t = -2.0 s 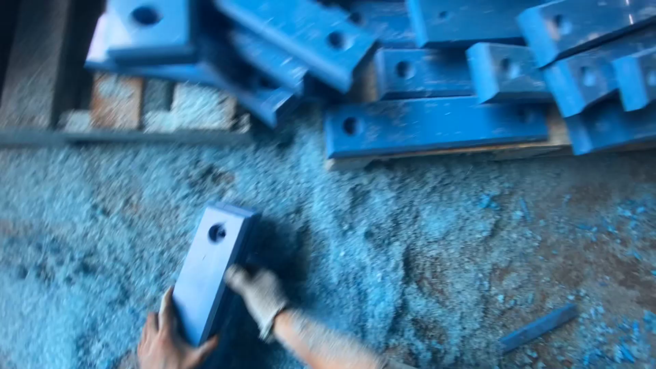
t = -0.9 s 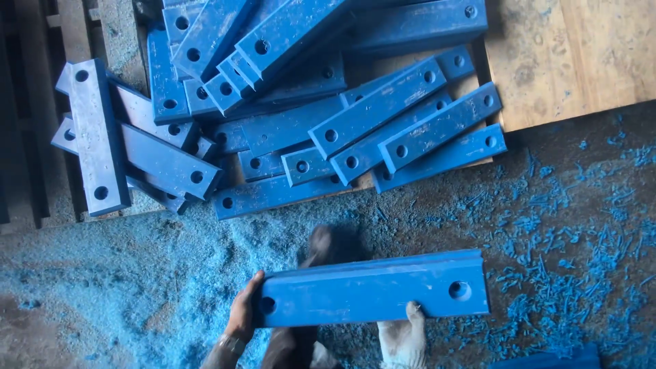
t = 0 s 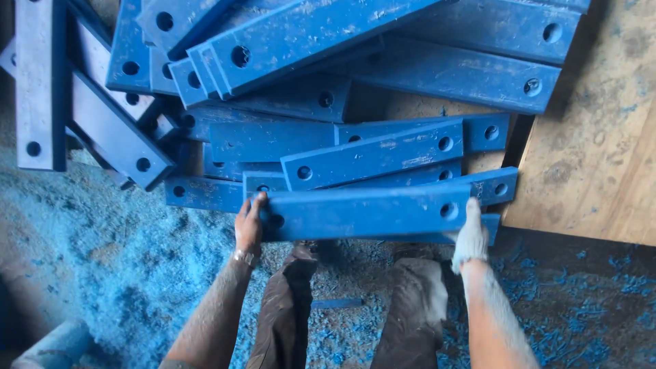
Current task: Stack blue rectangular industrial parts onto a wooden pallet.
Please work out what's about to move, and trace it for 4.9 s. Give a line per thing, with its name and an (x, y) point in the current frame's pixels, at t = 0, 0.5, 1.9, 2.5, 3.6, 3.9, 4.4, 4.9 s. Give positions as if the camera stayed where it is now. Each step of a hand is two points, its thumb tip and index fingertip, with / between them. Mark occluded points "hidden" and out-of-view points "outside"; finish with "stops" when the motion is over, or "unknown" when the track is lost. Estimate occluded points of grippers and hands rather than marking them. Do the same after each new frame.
bunch of wide blue bars with two holes: (367, 212) (380, 162) (447, 155) (501, 153) (444, 142) (444, 128) (441, 122) (435, 124)
blue bar with two holes: (373, 157) (373, 157) (439, 134) hidden hidden hidden hidden hidden
blue bar with two holes: (425, 125) (425, 125) (425, 125) (490, 129) (449, 117) hidden hidden hidden
left hand: (265, 192)/(257, 197) (294, 151)/(276, 161) (383, 139)/(345, 136) (433, 129)/(403, 119) (391, 125)/(381, 135) (397, 111)/(387, 117) (385, 109)/(381, 117) (392, 110)/(381, 122)
right hand: (473, 192)/(462, 210) (481, 124)/(472, 141) (557, 136)/(539, 137) (610, 150)/(588, 151) (559, 128)/(534, 130) (554, 121)/(535, 119) (551, 113)/(530, 108) (559, 123)/(529, 128)

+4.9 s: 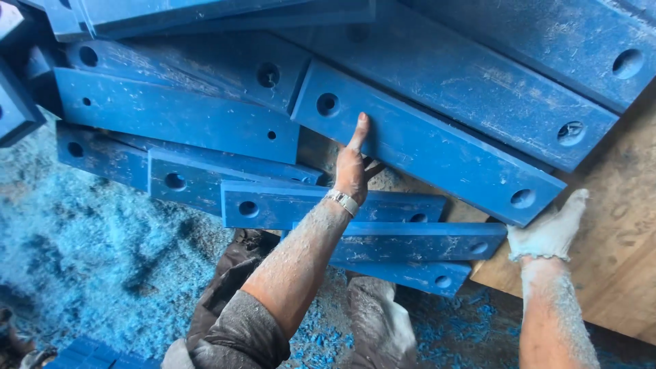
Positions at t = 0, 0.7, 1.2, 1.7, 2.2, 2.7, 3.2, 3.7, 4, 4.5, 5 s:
bunch of wide blue bars with two holes: (425, 147) (422, 137) (423, 133) (433, 139) stops
flat blue plate with two small holes: (178, 117) (178, 117) (178, 117) (178, 117) (173, 130) (293, 192) (409, 205) (404, 232) (404, 232) (355, 216) hidden
scuffed blue bar with two holes: (402, 243) (402, 243) (402, 243) (402, 243) (402, 243) (402, 243) (402, 243) (406, 260) (399, 263) (353, 251) (334, 220)
blue bar with two holes: (318, 207) (318, 207) (318, 207) (318, 207) (318, 207) (318, 207) (318, 207) (318, 207) (318, 207) (318, 207) (322, 191)
left hand: (364, 122)/(356, 126) (393, 109)/(377, 121) (391, 110)/(378, 120) (201, 168)/(185, 156) (144, 164)/(114, 145) (246, 178)/(241, 151) (376, 219)/(372, 195) (346, 254)/(299, 214) (323, 261)/(276, 241) (281, 249)/(241, 216) (247, 214)/(220, 207)
right hand: (588, 195)/(544, 182) (598, 201)/(551, 183) (591, 211)/(537, 183) (324, 193)/(345, 169) (267, 154)/(281, 172) (406, 248)/(389, 252) (453, 275)/(440, 280) (492, 240)/(513, 243) (489, 245)/(506, 241) (462, 224)/(466, 232) (455, 194)/(447, 206)

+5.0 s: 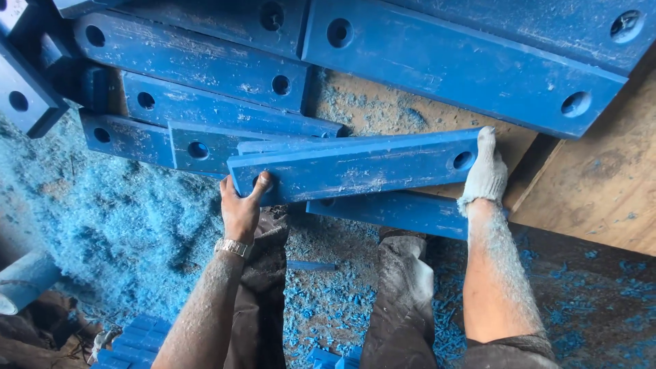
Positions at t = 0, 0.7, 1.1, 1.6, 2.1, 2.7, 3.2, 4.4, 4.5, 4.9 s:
scuffed blue bar with two holes: (359, 170) (382, 217) (407, 239) (407, 222) stops
blue bar with two holes: (343, 144) (382, 187) (407, 212) hidden hidden hidden hidden hidden hidden hidden
teal-blue bar with two holes: (226, 147) (226, 147) (226, 147) (226, 147) (231, 132) (217, 124) (217, 124) hidden hidden hidden
dusty blue bar with two holes: (133, 141) (133, 141) (133, 141) (133, 141) (133, 141) (171, 157) (167, 167) (202, 129) (202, 129) (209, 132)
left hand: (271, 174)/(245, 172) (289, 237)/(267, 224) (330, 230)/(302, 209) (315, 201)/(299, 190) (216, 139)/(200, 146) (114, 137)/(96, 156) (111, 152)/(92, 160) (121, 137)/(119, 138) (121, 137)/(123, 139) (118, 116)/(121, 126)
right hand: (487, 124)/(478, 143) (505, 177)/(495, 180) (520, 239)/(510, 236) (471, 187)/(489, 177) (319, 149)/(344, 155) (228, 189)/(255, 186) (232, 191)/(259, 199) (295, 75)/(326, 92) (305, 73)/(326, 90) (275, 88)/(311, 97)

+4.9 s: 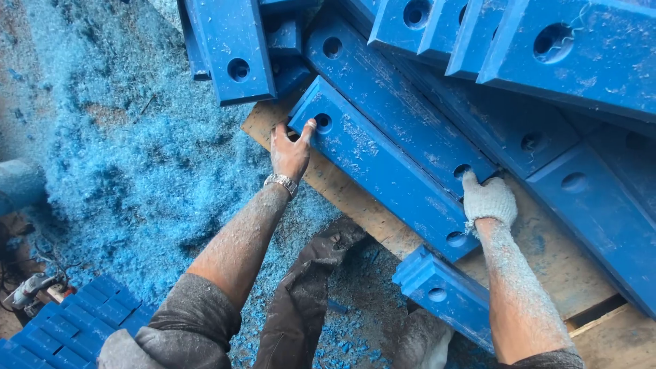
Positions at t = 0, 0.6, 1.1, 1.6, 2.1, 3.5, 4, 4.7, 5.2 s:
scuffed blue bar with two holes: (466, 307) (466, 307) (485, 323) (483, 316) (484, 315) (574, 304) (551, 267) (529, 248) (545, 253)
left hand: (314, 124)/(292, 124) (312, 152)/(304, 150) (411, 268)/(407, 256) (439, 268)/(430, 262) (420, 269)/(424, 254) (508, 269)/(519, 256) (544, 252)/(526, 235) (494, 219)/(492, 214) (469, 213)/(458, 203)
right hand: (469, 173)/(484, 191) (540, 254)/(547, 253) outside/(566, 368) outside/(578, 368) outside outside outside outside/(653, 322) outside

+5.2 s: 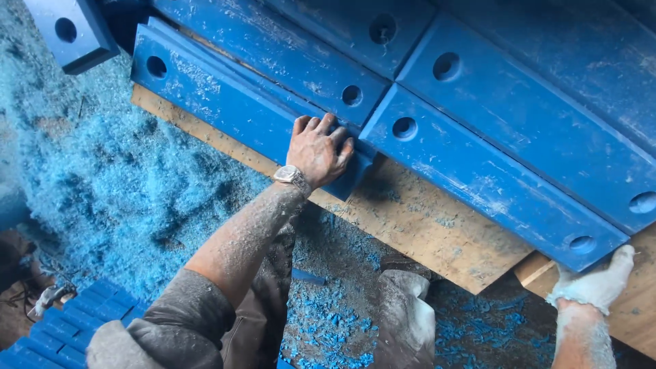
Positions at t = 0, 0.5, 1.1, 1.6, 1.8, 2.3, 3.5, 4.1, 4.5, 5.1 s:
scuffed blue bar with two holes: (492, 182) (491, 184) (489, 184) (484, 180) (487, 179) (467, 179) (484, 186) (486, 194) (481, 189) (478, 191)
dusty blue bar with two holes: (241, 118) (238, 122) (231, 125) stops
left hand: (350, 142)/(343, 136) (352, 159)/(351, 131) (332, 134)/(342, 121) (384, 115)/(366, 103) (388, 119)/(368, 104) (363, 94)/(354, 92) (392, 90)/(374, 94) (392, 94)/(386, 108) (382, 96)/(329, 98) (272, 106)/(278, 99)
right hand: (632, 256)/(617, 227) (625, 248)/(607, 223) (628, 243)/(608, 215) (633, 238)/(612, 219) (641, 234)/(618, 216) (621, 259)/(581, 251) (605, 258)/(561, 242) (637, 237)/(577, 232) (620, 246)/(595, 245) (494, 248)/(488, 254)

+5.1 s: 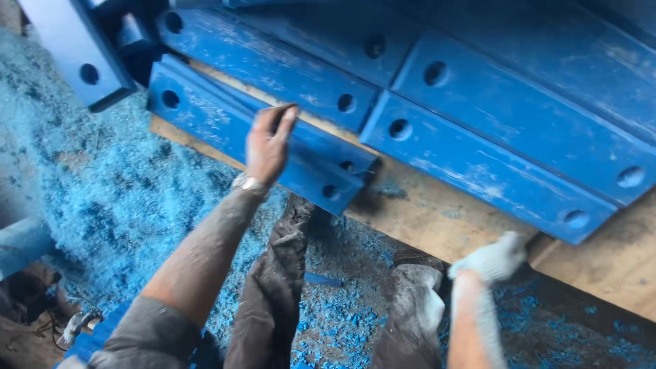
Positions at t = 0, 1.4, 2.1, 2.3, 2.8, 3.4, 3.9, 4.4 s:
dusty blue bar with two holes: (246, 141) (258, 145) (264, 136) (266, 136) (261, 146) (303, 191) (395, 221) (444, 217)
blue bar with two holes: hidden hidden hidden hidden hidden (331, 161) (426, 193) hidden
left hand: (294, 113)/(297, 106) (169, 71)/(149, 71) (170, 71)/(151, 70) (170, 71)/(149, 70) (172, 76)/(151, 77) (220, 135)/(208, 138) (328, 167)/(304, 156) (370, 170)/(344, 150)
right hand: (509, 224)/(503, 232) (366, 172)/(365, 180) (372, 151)/(376, 156) (374, 157)/(377, 154) (367, 163)/(373, 180) (402, 200)/(403, 208) (497, 244)/(490, 248) (553, 250)/(540, 238)

